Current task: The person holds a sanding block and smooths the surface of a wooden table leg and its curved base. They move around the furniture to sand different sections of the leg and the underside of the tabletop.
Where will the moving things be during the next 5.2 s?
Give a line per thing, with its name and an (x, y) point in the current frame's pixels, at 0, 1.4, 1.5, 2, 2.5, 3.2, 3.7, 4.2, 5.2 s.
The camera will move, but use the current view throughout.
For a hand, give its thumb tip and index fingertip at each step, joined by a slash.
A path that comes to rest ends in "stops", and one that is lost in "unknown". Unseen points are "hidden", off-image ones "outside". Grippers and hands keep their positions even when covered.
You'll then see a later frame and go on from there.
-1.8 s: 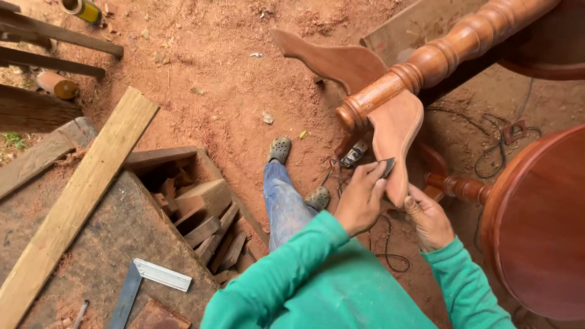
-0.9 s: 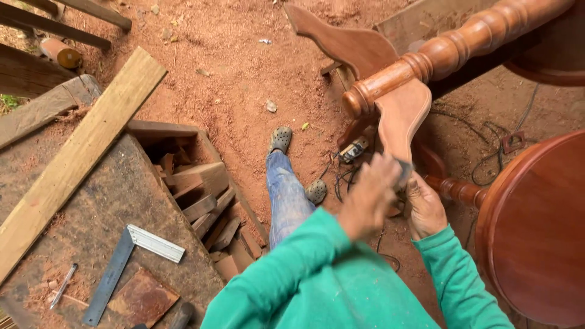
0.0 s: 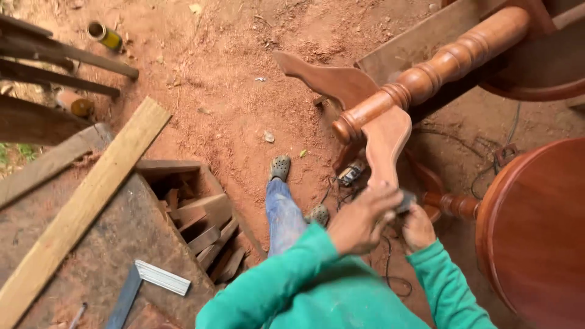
dark gray sanding pad: (405, 200) (381, 141) (380, 149) (405, 182) (307, 95) (330, 104) (316, 100) (320, 106) (340, 96)
left hand: (385, 204)/(398, 189) (369, 149)/(384, 135) (366, 155)/(383, 144) (385, 193)/(401, 183) (295, 111)/(315, 102) (309, 118)/(329, 113) (299, 109)/(321, 110) (306, 117)/(329, 110) (328, 96)/(346, 99)
right hand: (400, 195)/(392, 187) (347, 205)/(371, 182) (341, 207)/(366, 183) (333, 211)/(365, 191) (358, 209)/(400, 200) (351, 199)/(386, 185) (352, 193)/(387, 184) (353, 193)/(388, 185) (358, 194)/(384, 187)

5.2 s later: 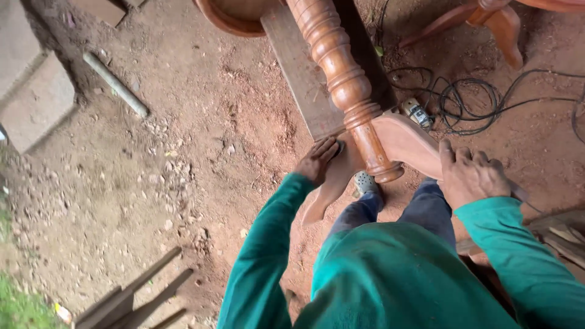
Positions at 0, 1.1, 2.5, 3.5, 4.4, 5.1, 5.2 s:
dark gray sanding pad: (335, 148) (327, 163) (306, 187) (319, 189) (336, 170) (338, 159) (326, 169)
left hand: (332, 160)/(339, 143) (333, 178)/(326, 159) (312, 203)/(305, 186) (325, 202)/(321, 184) (343, 181)/(346, 166) (341, 174)/(349, 161) (329, 180)/(340, 166)
right hand: (448, 173)/(449, 142) (448, 170)/(455, 137) (447, 159)/(459, 119) (441, 154)/(450, 120) (444, 147)/(445, 121) (432, 141)/(432, 122) (432, 141)/(434, 122)

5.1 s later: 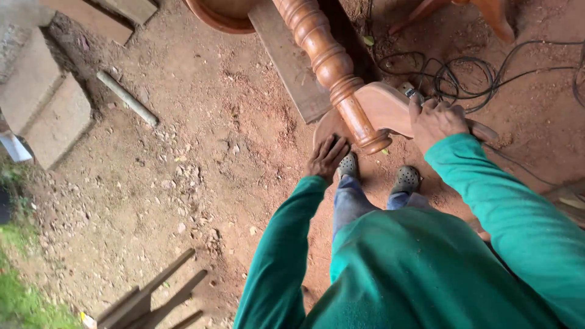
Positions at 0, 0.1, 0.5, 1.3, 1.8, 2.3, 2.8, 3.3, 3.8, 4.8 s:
dark gray sanding pad: (337, 144) (327, 155) (355, 151) (328, 111) (333, 119) (350, 132) (329, 128) (326, 124) (328, 113) (329, 118)
left hand: (342, 159)/(348, 145) (331, 165)/(340, 150) (343, 150)/(345, 144) (339, 109)/(328, 109) (344, 115)/(335, 118) (356, 130)/(350, 134) (349, 141)/(353, 132) (334, 148)/(346, 135) (335, 135)/(345, 123) (336, 148)/(347, 131)
right hand: (422, 116)/(420, 98) (422, 116)/(421, 97) (371, 147)/(377, 138) (446, 131)/(474, 106) (445, 119)/(472, 103) (446, 118)/(471, 95) (447, 122)/(470, 100) (444, 123)/(471, 111) (442, 133)/(476, 119) (441, 127)/(476, 121)

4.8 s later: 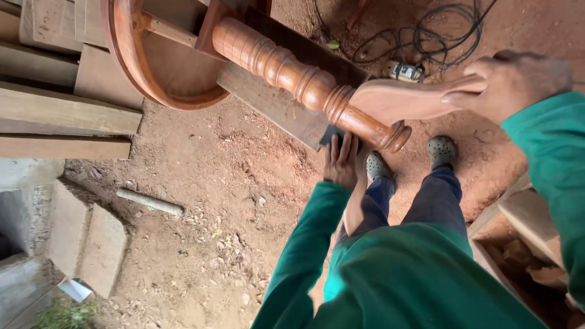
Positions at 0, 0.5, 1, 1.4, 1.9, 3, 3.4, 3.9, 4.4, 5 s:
dark gray sanding pad: (334, 137) (339, 150) (345, 154) (341, 142) (339, 140) (370, 129) (366, 129) (336, 119) (332, 144) (364, 126)
left hand: (356, 161)/(358, 140) (362, 169)/(360, 151) (361, 168)/(362, 148) (358, 167)/(361, 149) (354, 162)/(356, 143) (379, 130)/(366, 132) (375, 130)/(362, 125) (352, 112)/(341, 120) (338, 127)/(329, 135) (373, 139)/(359, 116)
right hand: (455, 93)/(490, 67) (442, 95)/(471, 66) (441, 93)/(471, 65) (442, 99)/(467, 72) (441, 91)/(470, 66) (444, 98)/(474, 69) (448, 95)/(478, 70) (452, 98)/(482, 73) (452, 95)/(484, 70) (458, 85)/(487, 61)

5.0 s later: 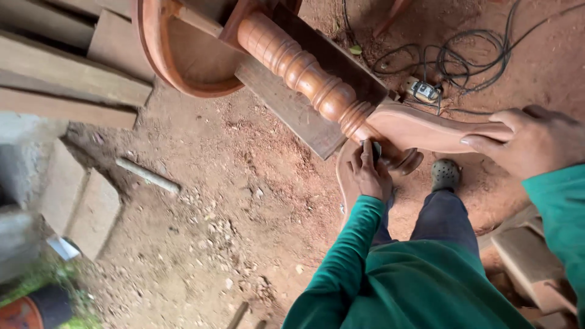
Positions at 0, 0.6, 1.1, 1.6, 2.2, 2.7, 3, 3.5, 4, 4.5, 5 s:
dark gray sanding pad: (373, 151) (380, 148) (360, 170) (344, 157) (348, 154) (353, 159) (352, 163) (357, 159) (363, 162) (365, 172) (366, 174)
left hand: (378, 164)/(370, 140) (387, 146)/(368, 136) (371, 169)/(357, 158) (360, 167)/(357, 150) (357, 166)/(359, 150) (363, 168)/(360, 150) (361, 170)/(357, 151) (367, 169)/(364, 150) (374, 174)/(380, 162) (375, 180)/(374, 162) (376, 179)/(377, 160)
right hand: (473, 132)/(506, 116) (482, 135)/(507, 116) (479, 132)/(504, 108) (481, 136)/(504, 112) (491, 139)/(519, 116) (494, 134)/(524, 113) (493, 136)/(520, 110) (490, 137)/(520, 112) (485, 136)/(515, 118) (481, 134)/(513, 114) (475, 131)/(512, 108)

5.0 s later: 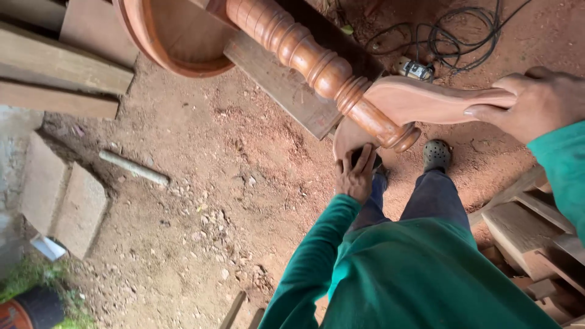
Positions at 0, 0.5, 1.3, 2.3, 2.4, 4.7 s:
dark gray sanding pad: (365, 158) (362, 156) (344, 168) (339, 135) (340, 130) (345, 191)
left hand: (375, 162)/(375, 143) (373, 164)/(369, 145) (355, 168)/(345, 152) (345, 141)/(344, 124) (346, 137)/(344, 121) (354, 201)/(344, 185)
right hand: (473, 106)/(508, 80) (472, 105)/(504, 77) (490, 100)/(519, 74) (492, 102)/(520, 77) (490, 104)/(521, 79) unknown

